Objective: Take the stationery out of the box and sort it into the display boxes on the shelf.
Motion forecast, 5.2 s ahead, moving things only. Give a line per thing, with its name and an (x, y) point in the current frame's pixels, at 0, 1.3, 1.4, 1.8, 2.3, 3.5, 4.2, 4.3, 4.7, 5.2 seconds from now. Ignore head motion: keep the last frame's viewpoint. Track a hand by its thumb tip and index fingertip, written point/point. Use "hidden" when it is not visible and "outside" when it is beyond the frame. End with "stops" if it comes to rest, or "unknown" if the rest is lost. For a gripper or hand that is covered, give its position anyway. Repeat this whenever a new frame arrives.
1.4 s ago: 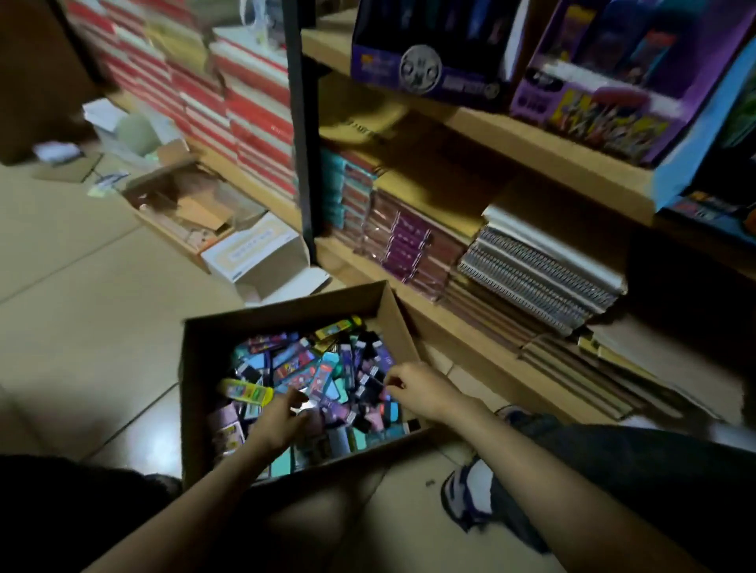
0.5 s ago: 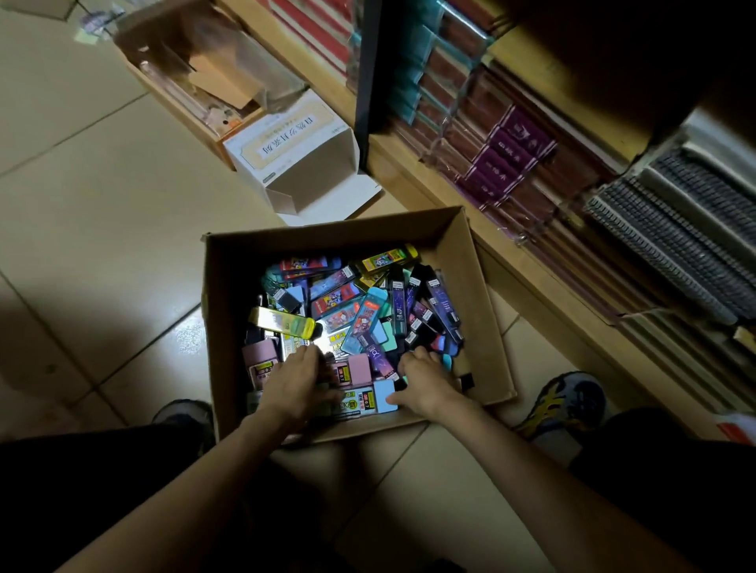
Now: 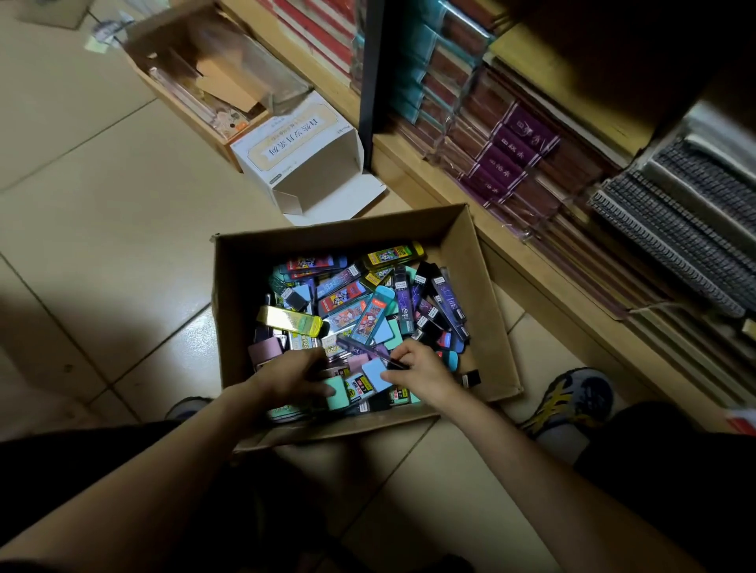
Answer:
slim pink-purple lead case: (369, 351) (438, 246) (451, 229) (611, 90) hidden outside outside stops
wide green-capped lead case: (310, 399) (401, 336) (418, 330) (502, 243) hidden hidden hidden hidden hidden hidden
wide blue-capped lead case: (358, 383) (434, 275) (450, 260) (568, 113) hidden outside hidden hidden hidden outside
wide pink-capped lead case: (344, 367) (410, 273) (426, 256) (509, 115) outside outside outside outside hidden hidden
left hand: (332, 391)/(325, 368) (417, 307)/(416, 311) (435, 297)/(432, 303) (539, 178)/(501, 214) outside outside unknown
right hand: (380, 375)/(391, 361) (445, 259)/(459, 256) (461, 242)/(477, 239) (577, 89)/(606, 63) unknown

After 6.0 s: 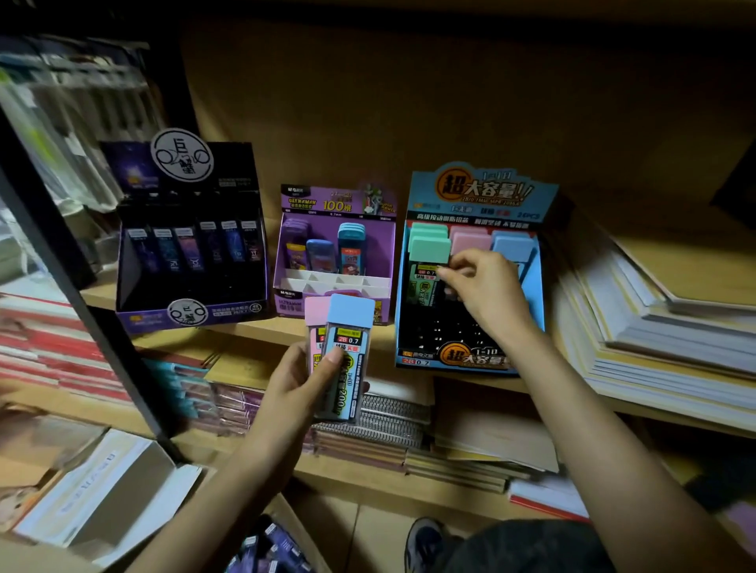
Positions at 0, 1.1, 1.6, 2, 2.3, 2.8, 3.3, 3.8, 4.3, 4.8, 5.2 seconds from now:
wide blue-capped lead case: (345, 357) (511, 273) (513, 277) stops
wide pink-capped lead case: (317, 343) (393, 330) (468, 216) (473, 261) (470, 260) (466, 262) (466, 271) stops
left hand: (337, 356)/(340, 345) (400, 321)/(409, 320) (474, 224)/(466, 199) (483, 259)/(494, 214) (484, 259)/(475, 218) (471, 256)/(466, 227) (463, 261)/(471, 234) (314, 416)/(322, 407) outside outside outside
right hand: (437, 269)/(441, 271) (535, 252)/(535, 236) (538, 259)/(539, 241) (542, 254)/(558, 228) (518, 289)/(511, 292) (478, 367)/(467, 334) (478, 367)/(468, 335) (434, 373)/(421, 363) outside outside outside

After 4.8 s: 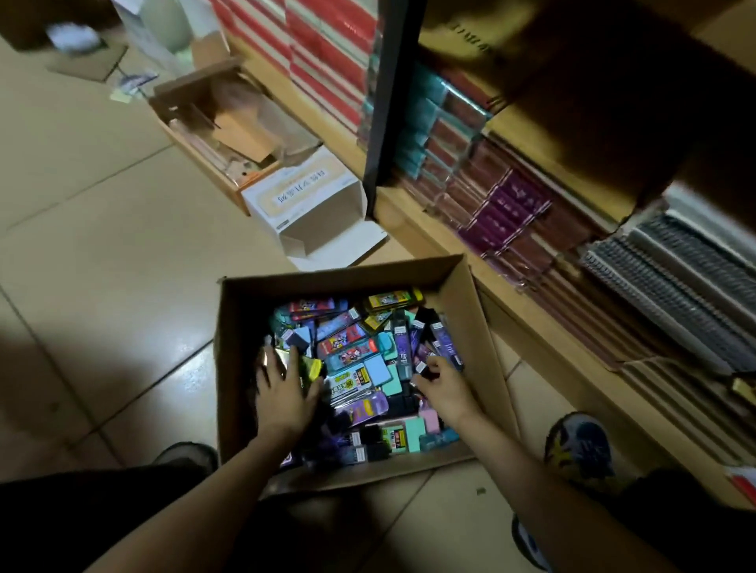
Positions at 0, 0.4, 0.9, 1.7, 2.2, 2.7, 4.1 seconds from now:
slim purple lead case: (403, 345) (399, 350) (398, 357) (405, 368) (448, 337) (475, 304) outside
wide blue-capped lead case: (358, 378) (358, 378) (358, 378) (381, 376) (417, 367) (439, 376) hidden
wide pink-capped lead case: hidden (303, 367) (313, 376) (333, 397) (335, 395) (412, 340) outside
wide blue-capped lead case: hidden hidden hidden (311, 361) (332, 343) (425, 316) outside
yellow lead case: (295, 363) (346, 389) (359, 387) (359, 387) (359, 387) hidden hidden
left hand: (320, 376)/(289, 343) (351, 397)/(344, 371) (344, 405)/(301, 396) (327, 370)/(319, 379) (327, 368)/(329, 383) (406, 347)/(427, 359) outside
right hand: (414, 377)/(422, 362) (386, 363)/(402, 356) (385, 369)/(401, 365) (380, 374)/(402, 363) (429, 365)/(434, 355) (450, 345)/(448, 334) unknown

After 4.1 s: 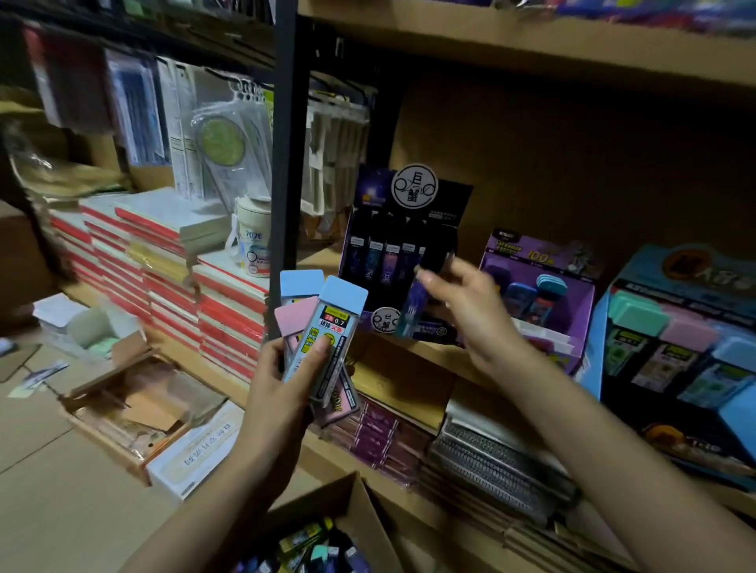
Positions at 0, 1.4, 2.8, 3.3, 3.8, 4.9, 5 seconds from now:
slim purple lead case: (417, 301) (406, 265) stops
wide blue-capped lead case: (325, 337) (336, 345) outside (752, 382) outside outside hidden
wide pink-capped lead case: (310, 348) (319, 354) (480, 423) (495, 428) (503, 430) (529, 435) (529, 438)
wide blue-capped lead case: (302, 291) (323, 294) (495, 347) (510, 351) (525, 360) outside (755, 386)
left hand: (326, 344)/(321, 333) (336, 354)/(327, 339) (497, 415)/(494, 390) (509, 423)/(508, 397) (519, 421)/(521, 393) (546, 425)/(554, 413) (545, 424)/(555, 413)
right hand: (419, 273)/(416, 258) (367, 318)/(363, 322) outside (750, 356)/outside (703, 346)/(691, 338) outside outside

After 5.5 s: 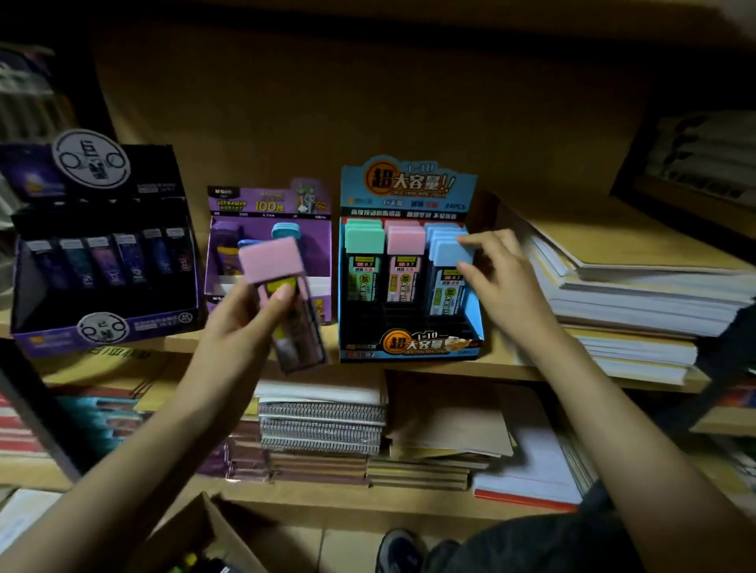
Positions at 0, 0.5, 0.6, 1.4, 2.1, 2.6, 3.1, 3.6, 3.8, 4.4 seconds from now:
wide pink-capped lead case: (285, 304) (407, 259) (412, 264) (406, 271) (406, 265) stops
wide blue-capped lead case: (448, 279) (452, 278) (453, 278) (451, 278) (416, 303) stops
left hand: (288, 295)/(301, 274) (415, 254)/(413, 229) (423, 258)/(421, 231) (406, 274)/(386, 227) outside outside outside outside outside outside
right hand: (458, 262)/(457, 238) (462, 269)/(462, 235) (462, 269)/(462, 235) (463, 264)/(463, 231) (245, 562)/(246, 562) outside outside outside outside outside

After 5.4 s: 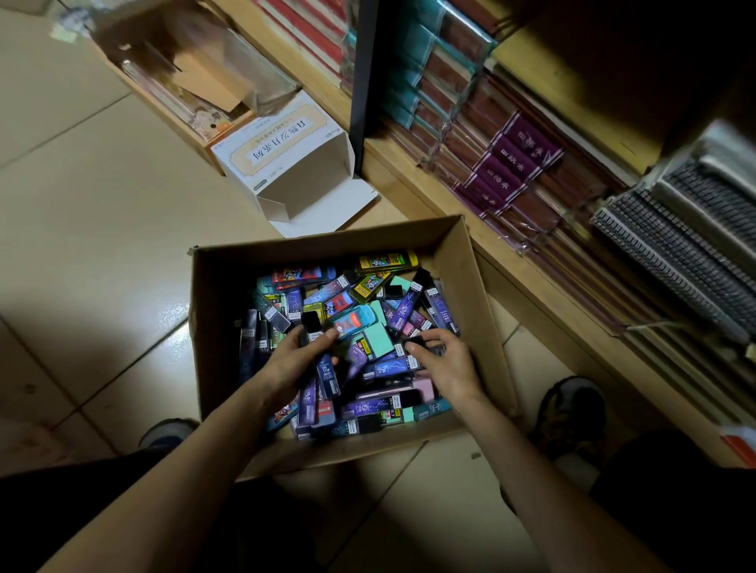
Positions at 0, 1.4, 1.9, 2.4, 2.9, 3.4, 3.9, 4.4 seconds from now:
slim pink-and-violet lead case: (413, 346) (483, 289) hidden hidden hidden hidden hidden hidden
slim blue lead case: hidden (423, 281) outside hidden hidden hidden outside hidden
bunch of slim dark lead cases: (319, 369) (382, 329) (463, 91) outside outside outside outside outside
left hand: (335, 337)/(334, 333) (446, 298)/(449, 279) unknown
right hand: (406, 345)/(415, 338) (489, 232)/(485, 229) unknown

